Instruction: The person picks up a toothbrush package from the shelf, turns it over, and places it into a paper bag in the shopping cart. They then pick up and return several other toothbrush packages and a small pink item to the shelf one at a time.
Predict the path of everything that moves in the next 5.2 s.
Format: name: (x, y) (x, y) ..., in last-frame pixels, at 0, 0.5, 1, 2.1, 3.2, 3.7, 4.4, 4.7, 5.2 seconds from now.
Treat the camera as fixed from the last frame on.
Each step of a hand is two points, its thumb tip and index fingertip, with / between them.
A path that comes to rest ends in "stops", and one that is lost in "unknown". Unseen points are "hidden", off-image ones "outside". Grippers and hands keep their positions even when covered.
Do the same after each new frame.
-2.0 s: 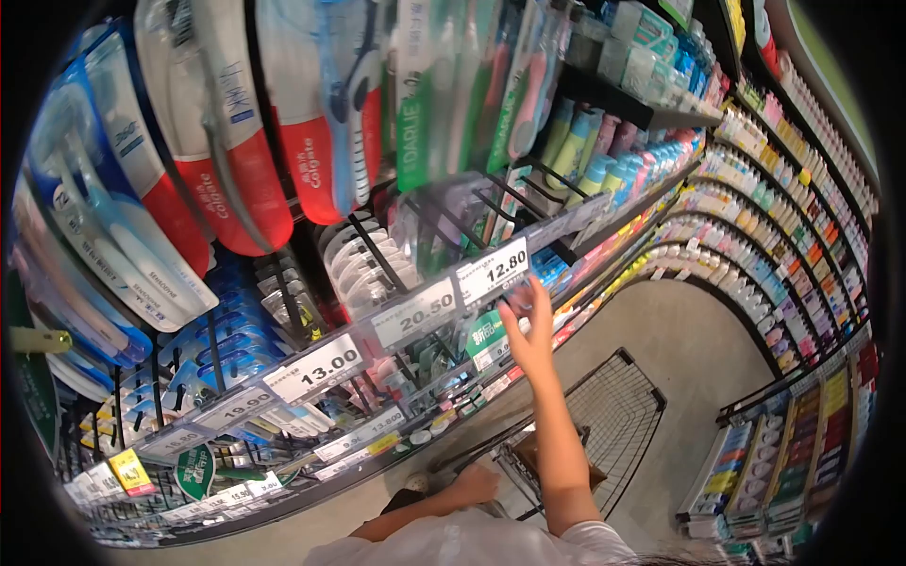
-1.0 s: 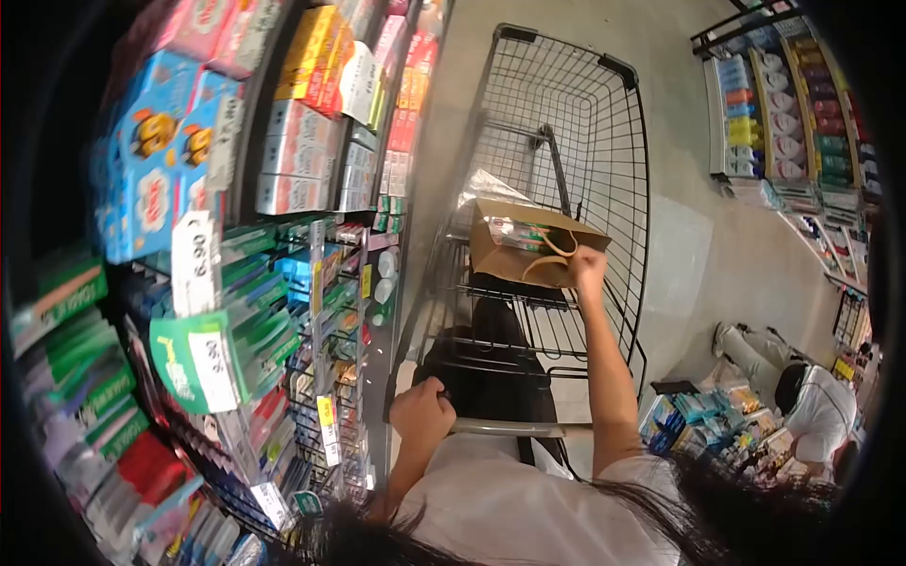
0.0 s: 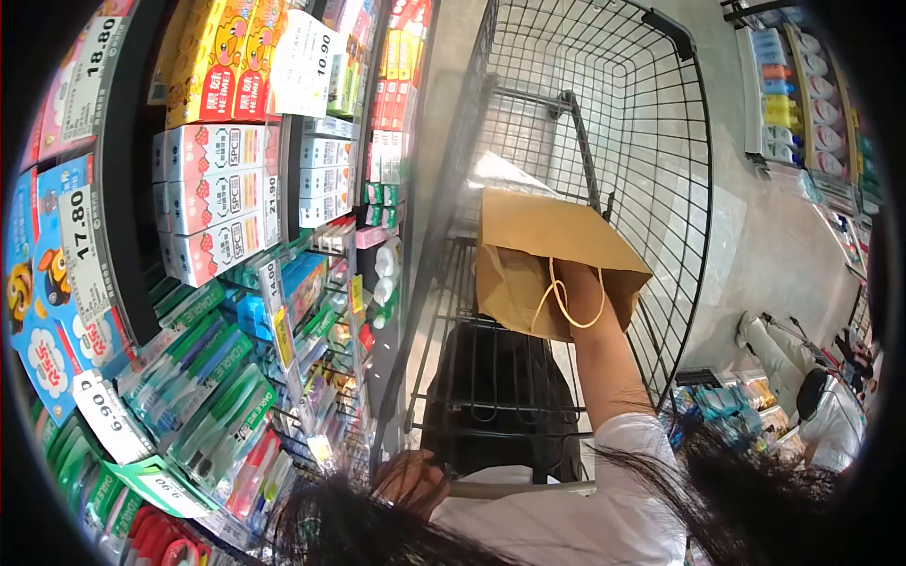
brown paper bag: (555, 260) (546, 259) (482, 332) stops
green and white toothbrush package: (516, 252) (508, 249) (524, 379) hidden hidden hidden hidden hidden hidden
left hand: (431, 471)/(437, 462) (425, 469)/(427, 461) outside unknown
right hand: (528, 214)/(526, 197) (538, 234)/(535, 217) (581, 386)/(588, 356) unknown

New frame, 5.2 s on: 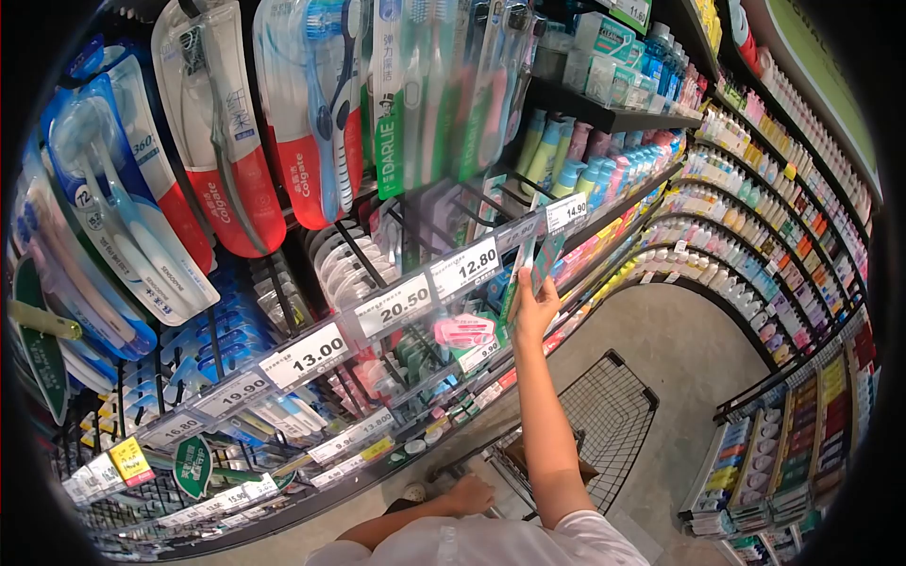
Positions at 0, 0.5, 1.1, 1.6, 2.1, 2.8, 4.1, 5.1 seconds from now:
teal and pink toothbrush package: (545, 263) (553, 267) (541, 265) (541, 265) (550, 269) (563, 277) (550, 281) (540, 283)
right hand: (525, 271)/(525, 270) (529, 275)/(525, 273) (525, 273)/(533, 271) (526, 272)/(533, 276) (527, 272)/(532, 262) (538, 286)/(542, 272) (533, 286)/(538, 271) (537, 298)/(545, 264)

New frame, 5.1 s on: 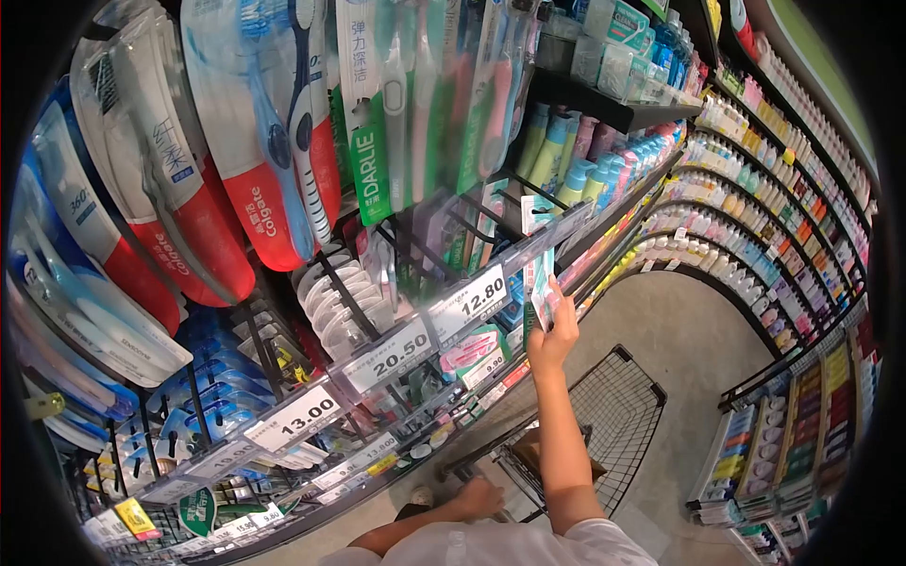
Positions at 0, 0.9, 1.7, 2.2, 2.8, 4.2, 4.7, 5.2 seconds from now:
green and white toothbrush package: (535, 276) (544, 293) (552, 284) (552, 279) (551, 273) (500, 210) stops
teal and pink toothbrush package: (549, 299) (543, 294) (552, 270) (563, 302) (553, 322) (542, 278) (526, 268) (517, 261)
left hand: (502, 500)/(493, 498) (512, 520)/(488, 506) (544, 504)/(526, 491) (540, 490)/(533, 473) (549, 484)/(541, 469) (543, 489)/(533, 472) stops
right hand: (546, 314)/(554, 278) (556, 305)/(559, 292) (568, 291)/(556, 282) (564, 297)/(564, 278) (567, 305)/(568, 279) (546, 283)/(565, 266) (541, 270)/(561, 245) (544, 270)/(562, 244)

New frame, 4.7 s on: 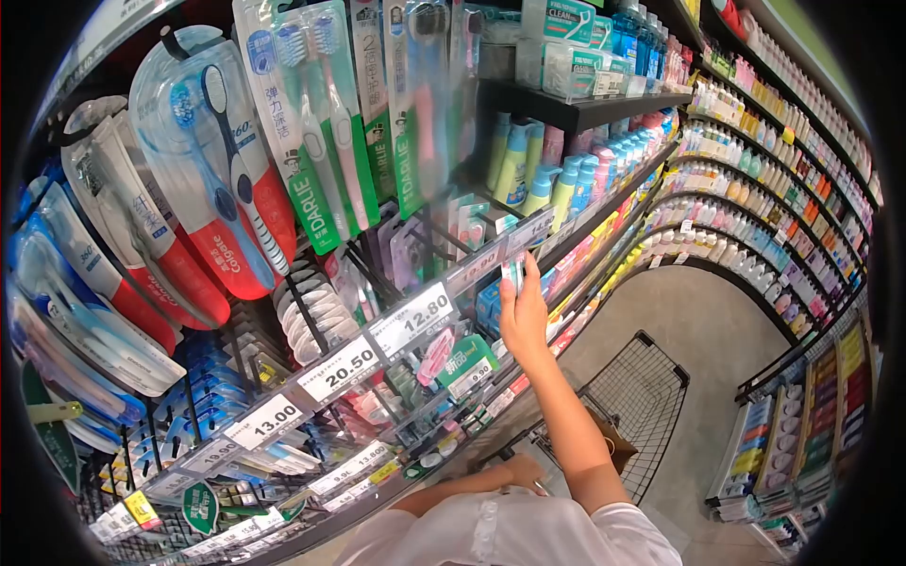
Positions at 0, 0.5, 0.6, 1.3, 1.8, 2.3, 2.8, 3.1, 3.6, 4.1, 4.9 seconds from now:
black wire shopping cart: (617, 415) (617, 415) (617, 415) (617, 415) (617, 415) (617, 415) (617, 415) (617, 415) (617, 415) (613, 444) (510, 547)
teal and pink toothbrush package: (514, 276) (504, 270) (502, 270) (520, 309) (544, 314) (548, 315) (523, 283) (488, 249) (459, 235) (459, 235) hidden
left hand: (541, 497)/(532, 481) (541, 496)/(535, 480) (541, 496)/(533, 480) (542, 496)/(533, 479) (536, 488)/(536, 477) (540, 489)/(535, 474) (539, 488)/(535, 474) (541, 490)/(536, 474) (542, 494)/(536, 477) (527, 520)/(524, 502) outside
right hand: (506, 280)/(529, 253) (508, 280)/(529, 252) (509, 279)/(529, 252) (532, 266)/(507, 268) (536, 267)/(510, 272) (538, 260)/(522, 297) (511, 278)/(523, 252) (486, 273)/(492, 249) (562, 432)/(570, 427) (532, 520)/(540, 518) outside

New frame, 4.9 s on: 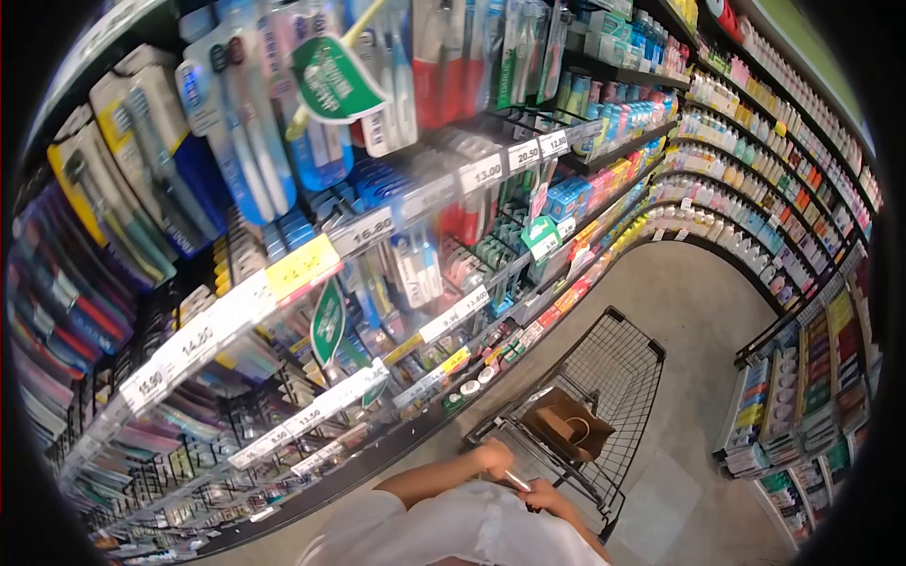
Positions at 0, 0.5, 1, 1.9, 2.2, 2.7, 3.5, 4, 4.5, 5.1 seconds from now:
black wire shopping cart: (586, 400) (536, 484) (467, 540) outside outside outside outside outside outside outside
left hand: (493, 475)/(495, 467) (433, 540)/(433, 535) outside outside outside outside outside outside outside unknown
right hand: (513, 494)/(521, 496) (460, 554)/(473, 553) outside outside outside outside outside outside outside outside

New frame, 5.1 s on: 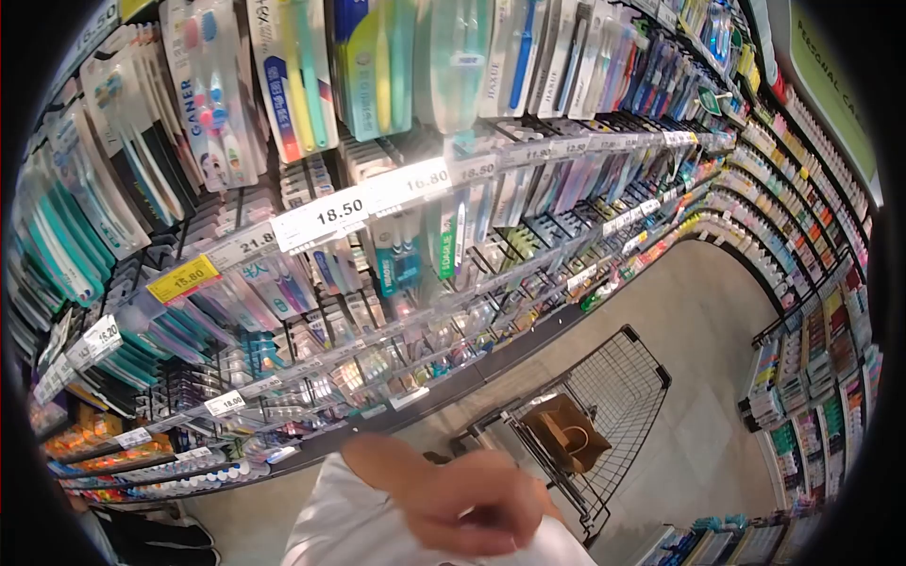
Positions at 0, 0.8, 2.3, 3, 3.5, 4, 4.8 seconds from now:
black wire shopping cart: (583, 416) (636, 380) (697, 289) (709, 267) (717, 261) (723, 255) (721, 248)
left hand: (512, 543)/(519, 532) (676, 553)/(689, 561) (658, 314)/(651, 314) (738, 197)/(739, 198) unknown
right hand: (508, 489)/(519, 489) (569, 447)/(577, 446) (664, 337)/(661, 329) (688, 301)/(688, 306) unknown

